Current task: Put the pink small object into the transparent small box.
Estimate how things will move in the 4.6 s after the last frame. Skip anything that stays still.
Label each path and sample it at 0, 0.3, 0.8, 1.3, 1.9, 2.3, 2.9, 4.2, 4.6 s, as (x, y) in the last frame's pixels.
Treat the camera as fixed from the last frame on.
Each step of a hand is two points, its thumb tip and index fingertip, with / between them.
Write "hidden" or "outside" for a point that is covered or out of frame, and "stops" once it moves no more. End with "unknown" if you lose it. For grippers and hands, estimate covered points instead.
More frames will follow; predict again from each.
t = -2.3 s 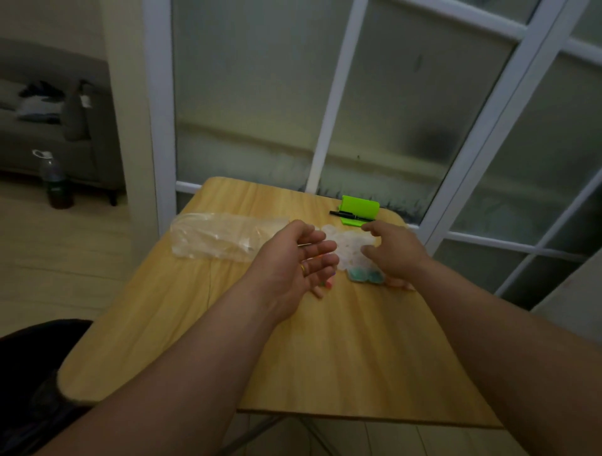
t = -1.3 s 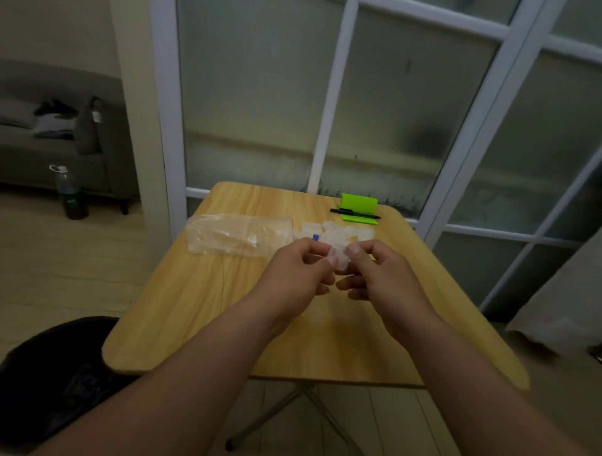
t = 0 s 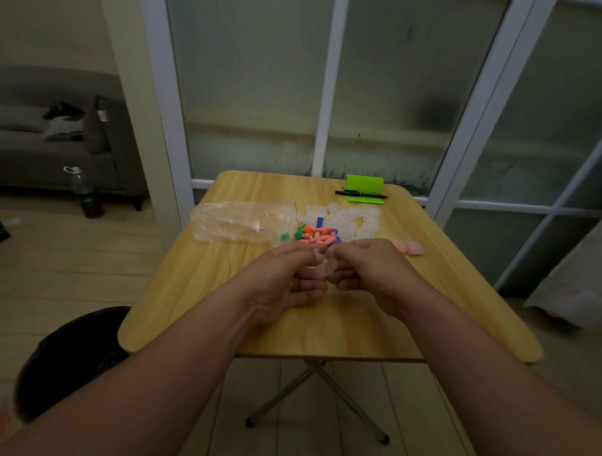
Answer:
small transparent box: (325, 263) (324, 270) (293, 264) (288, 256) (290, 255) (290, 256) (301, 255) (277, 249) (291, 256)
pink foam earplug: hidden hidden hidden hidden hidden (329, 230) (299, 262) (277, 261) (291, 266)
left hand: (323, 259)/(332, 252) (317, 275)/(321, 263) (290, 233)/(317, 258) (278, 229)/(306, 246) (279, 230)/(309, 247) (279, 230)/(310, 248) (289, 224)/(324, 238) (265, 222)/(294, 237) (283, 226)/(312, 239)
right hand: (330, 256)/(323, 262) (343, 260)/(336, 258) (345, 228)/(335, 229) (336, 234)/(336, 231) (332, 241)/(335, 240) (333, 227)/(331, 225) (299, 260)/(303, 259) (306, 247)/(312, 246) (315, 241)/(316, 237)

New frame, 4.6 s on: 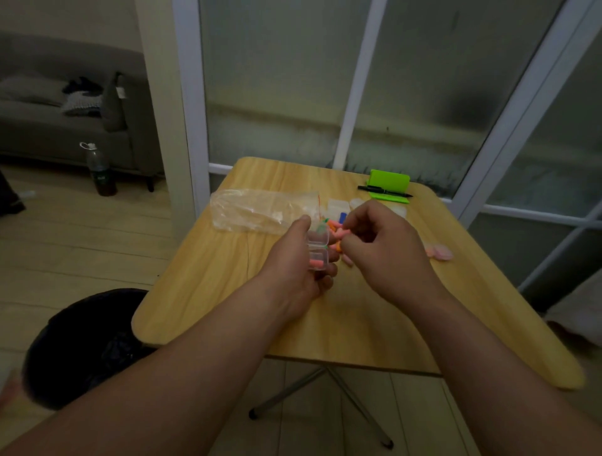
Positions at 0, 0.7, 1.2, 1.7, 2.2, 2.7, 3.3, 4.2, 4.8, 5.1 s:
small transparent box: (317, 252) (316, 253) (315, 253) (335, 258) (362, 265) (453, 268) stops
small transparent box: hidden hidden hidden hidden hidden hidden hidden hidden (373, 244) (356, 259)
pink foam earplug: (342, 233) (317, 255) hidden hidden hidden hidden hidden hidden hidden hidden
left hand: (310, 220)/(341, 236) (308, 221)/(340, 237) (303, 213)/(347, 238) (344, 257)/(358, 243) (365, 268)/(374, 257) (374, 240)/(373, 237) (369, 230)/(373, 230) (329, 202)/(340, 205) (380, 242)/(375, 228) (363, 272)/(364, 254)
right hand: (345, 239)/(347, 234) (323, 247)/(325, 243) (321, 252)/(320, 245) (333, 269)/(344, 228) (356, 273)/(372, 266) (452, 267)/(465, 272) (453, 261)/(470, 264) (381, 230)/(388, 227) (371, 234)/(363, 249) (358, 236)/(350, 265)

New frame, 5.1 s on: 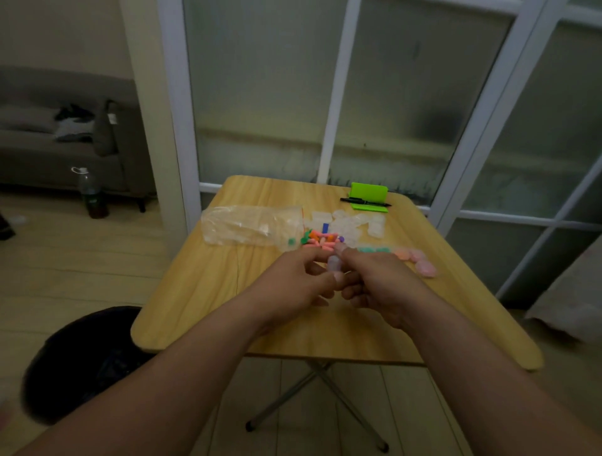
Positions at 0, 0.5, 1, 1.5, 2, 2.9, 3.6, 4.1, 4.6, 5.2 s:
small transparent box: (334, 264) (335, 260) (334, 266) (333, 273) (332, 288) (285, 259) (296, 261) (308, 263) (303, 261) (290, 256)
pink foam earplug: hidden hidden hidden hidden hidden (340, 260) (324, 263) (310, 266) (304, 274) (291, 268)
left hand: (340, 275)/(341, 259) (335, 265)/(341, 252) (340, 270)/(338, 257) (331, 270)/(331, 261) (332, 313)/(343, 283) (280, 236)/(306, 249) (293, 237)/(316, 250) (306, 241)/(334, 248) (303, 238)/(333, 245) (284, 232)/(312, 243)
right hand: (335, 243)/(329, 270) (334, 256)/(334, 252) (340, 255)/(337, 258) (337, 265)/(335, 266) (337, 265)/(332, 268) (343, 259)/(344, 257) (349, 254)/(348, 254) (310, 266)/(316, 262) (310, 268)/(309, 259) (340, 250)/(330, 241)

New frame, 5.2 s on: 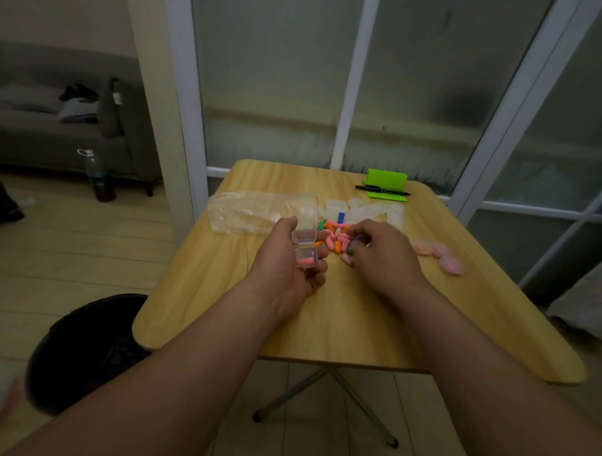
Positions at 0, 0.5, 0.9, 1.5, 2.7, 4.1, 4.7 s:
small transparent box: (305, 248) (304, 246) (304, 247) (330, 258) (332, 265) (430, 265) (426, 260)
pink foam earplug: (306, 261) (306, 258) (304, 260) (330, 271) (332, 271) hidden hidden
pink foam earplug: hidden hidden (345, 237) (333, 252) hidden hidden hidden
left hand: (298, 222)/(329, 235) (297, 220)/(327, 234) (297, 221)/(328, 236) (334, 232)/(357, 238) (322, 221)/(357, 244) (388, 248)/(390, 250) (374, 241)/(377, 241)
right hand: (357, 242)/(347, 232) (344, 251)/(347, 242) (348, 245)/(346, 235) (336, 253)/(343, 253) (330, 276)/(335, 270) (434, 260)/(440, 260) (427, 257)/(434, 256)

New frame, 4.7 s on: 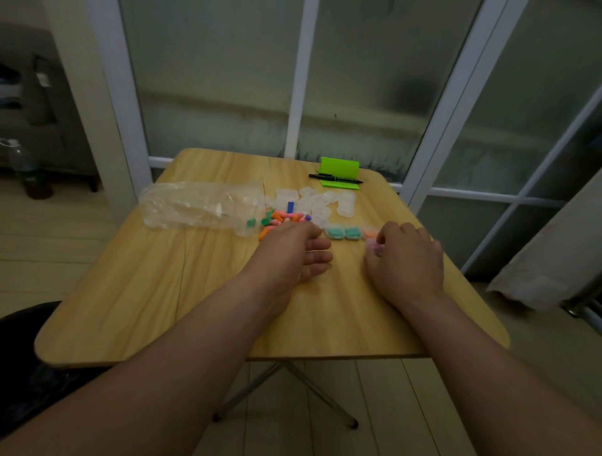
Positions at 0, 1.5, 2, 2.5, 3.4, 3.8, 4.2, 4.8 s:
small transparent box: hidden (311, 208) (296, 246) (302, 258) (310, 267) (297, 273) (280, 269) (218, 240)
left hand: (318, 230)/(322, 229) (290, 209)/(302, 221) (302, 246)/(303, 236) (307, 261)/(308, 248) (301, 279)/(311, 261) (309, 243)/(327, 264) (290, 229)/(317, 246) (208, 208)/(244, 225)
right hand: (373, 243)/(381, 241) (311, 211)/(309, 195) (304, 237)/(299, 228) (300, 250)/(304, 254) (321, 242)/(315, 241) (309, 238)/(301, 236) (297, 240)/(288, 234) (323, 223)/(318, 227)

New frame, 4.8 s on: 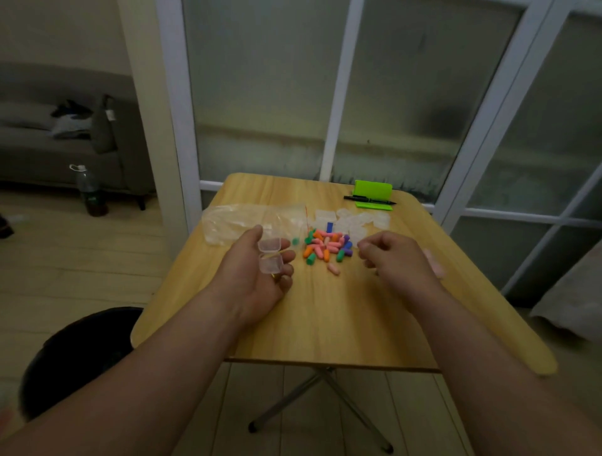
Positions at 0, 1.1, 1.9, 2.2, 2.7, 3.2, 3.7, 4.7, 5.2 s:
small transparent box: (271, 256) (277, 246) (302, 259) (312, 261) (288, 256) (283, 247) (290, 247) (309, 254) (308, 257)
pink foam earplug: hidden hidden (336, 245) (315, 268) (289, 267) (283, 258) (290, 259) (308, 268) (306, 272)
pink foam earplug: hidden hidden hidden hidden hidden hidden hidden (329, 237) (305, 262)
left hand: (264, 228)/(293, 243) (271, 221)/(298, 236) (294, 233)/(321, 248) (305, 234)/(334, 246) (280, 229)/(311, 244) (271, 221)/(301, 235) (279, 222)/(311, 238) (302, 229)/(331, 242) (303, 231)/(334, 243)
right hand: (362, 242)/(358, 245) (317, 244)/(326, 245) (338, 245)/(339, 241) (316, 269)/(316, 264) (351, 248)/(342, 245) (341, 241)/(332, 233) (338, 242)/(336, 242) (329, 240)/(337, 237) (306, 264)/(313, 261)

